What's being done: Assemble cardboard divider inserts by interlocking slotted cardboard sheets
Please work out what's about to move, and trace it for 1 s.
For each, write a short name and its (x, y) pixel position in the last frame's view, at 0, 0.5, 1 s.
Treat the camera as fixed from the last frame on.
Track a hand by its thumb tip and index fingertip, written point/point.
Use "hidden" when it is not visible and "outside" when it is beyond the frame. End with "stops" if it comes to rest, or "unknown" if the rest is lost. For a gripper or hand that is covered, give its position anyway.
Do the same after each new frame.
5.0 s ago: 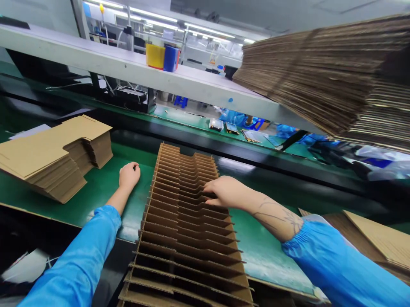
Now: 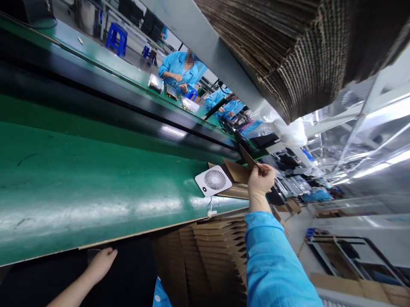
long slotted cardboard strip: (251, 159) (250, 158) (138, 162)
left hand: (115, 248)/(115, 259) (117, 248)/(119, 255) (126, 292)/(141, 287)
right hand: (256, 168)/(261, 164) (261, 166)/(257, 162) (139, 197)/(129, 192)

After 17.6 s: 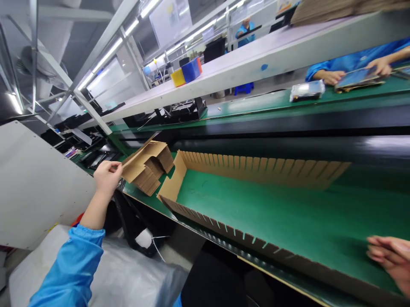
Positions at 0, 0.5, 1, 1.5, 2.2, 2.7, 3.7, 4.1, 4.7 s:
long slotted cardboard strip: (250, 245) (250, 245) (250, 245) (216, 226) (215, 223) stops
notched cardboard sheet: (138, 152) (286, 235) outside outside outside outside outside (403, 230) (375, 224)
left hand: (120, 165)/(120, 167) (185, 191)/(190, 195) (280, 250)/(285, 229) (289, 258)/(280, 261) (292, 257)/(280, 260) (291, 255)/(282, 259) (290, 253)/(279, 258) (289, 253)/(279, 259) (290, 256)/(280, 262)

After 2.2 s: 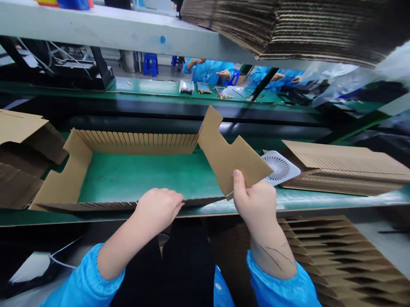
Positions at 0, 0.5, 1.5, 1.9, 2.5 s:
notched cardboard sheet: (229, 158) (223, 162) (217, 168) (215, 167) (209, 167)
right hand: (235, 172)/(233, 183) (230, 178)/(227, 184) (222, 187)/(221, 192) (219, 182)/(220, 190) (224, 183)/(223, 172)

